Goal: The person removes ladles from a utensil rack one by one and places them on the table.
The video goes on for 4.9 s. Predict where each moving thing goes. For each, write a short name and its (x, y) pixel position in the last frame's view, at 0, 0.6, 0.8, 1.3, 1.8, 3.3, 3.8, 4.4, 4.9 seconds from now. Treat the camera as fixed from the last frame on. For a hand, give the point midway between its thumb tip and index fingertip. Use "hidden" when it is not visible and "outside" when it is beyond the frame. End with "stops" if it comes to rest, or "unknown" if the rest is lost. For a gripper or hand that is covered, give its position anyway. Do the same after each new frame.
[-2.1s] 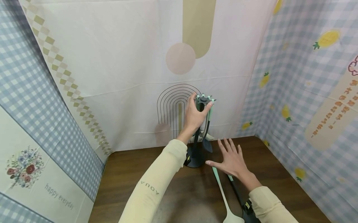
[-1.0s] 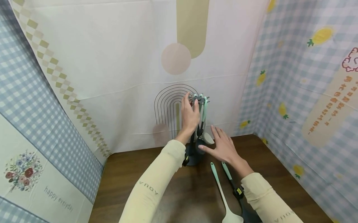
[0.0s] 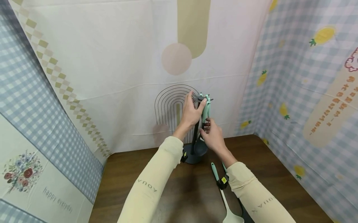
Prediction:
dark gray ladle with mint handle: (205, 128) (206, 129) (206, 130) (206, 132) (207, 134) (208, 135) (210, 137) (209, 138) (207, 141)
right hand: (203, 123) (201, 128) (203, 128) (205, 130) (207, 131) (208, 132) (211, 133) (209, 136) (208, 138)

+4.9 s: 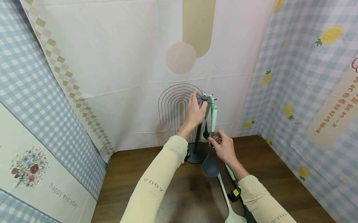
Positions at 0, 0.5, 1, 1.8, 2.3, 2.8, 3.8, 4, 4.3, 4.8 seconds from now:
dark gray ladle with mint handle: (211, 140) (211, 144) (209, 151) (206, 163) (206, 169) (206, 175) (207, 181) (207, 183) (207, 185) (208, 188)
right hand: (212, 138) (210, 142) (208, 148) (205, 158) (206, 164) (205, 170) (206, 176) (206, 178) (206, 179) (207, 182)

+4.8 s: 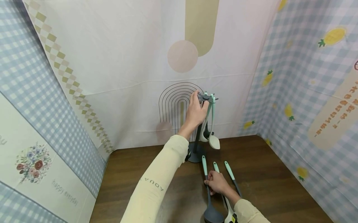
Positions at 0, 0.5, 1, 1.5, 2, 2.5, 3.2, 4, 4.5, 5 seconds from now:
right hand: (207, 181) (207, 184) (207, 185) (207, 186) (208, 187) (208, 187) (208, 188) (203, 166) (202, 157) (205, 149)

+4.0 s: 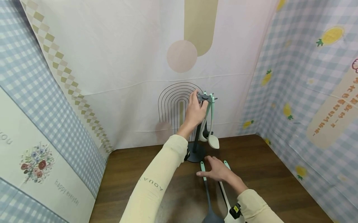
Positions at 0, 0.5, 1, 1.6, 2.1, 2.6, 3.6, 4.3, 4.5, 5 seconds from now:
right hand: (203, 166) (201, 156) (204, 149) (207, 144) (210, 139) (213, 135) (211, 124) (208, 125) (207, 128) (207, 130)

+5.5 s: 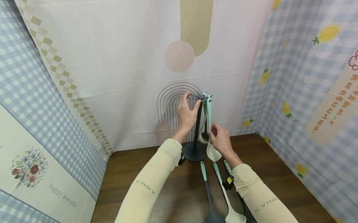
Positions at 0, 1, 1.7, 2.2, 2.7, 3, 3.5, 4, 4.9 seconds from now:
white ladle with mint handle: (210, 130) (210, 131) (214, 131) (216, 130) (218, 131) (219, 132) (221, 133) (223, 135) (210, 150)
right hand: (210, 131) (210, 131) (214, 131) (216, 129) (217, 130) (218, 131) (221, 131) (222, 134) (210, 148)

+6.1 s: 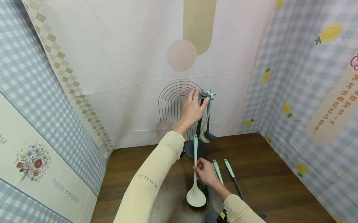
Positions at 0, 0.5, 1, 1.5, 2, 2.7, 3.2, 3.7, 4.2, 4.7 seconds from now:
white ladle with mint handle: (195, 170) (193, 178) (192, 185) (191, 189) stops
right hand: (196, 167) (193, 175) (192, 181) (192, 186) (191, 190) (191, 187) (191, 170) (194, 163) (202, 157) (206, 142)

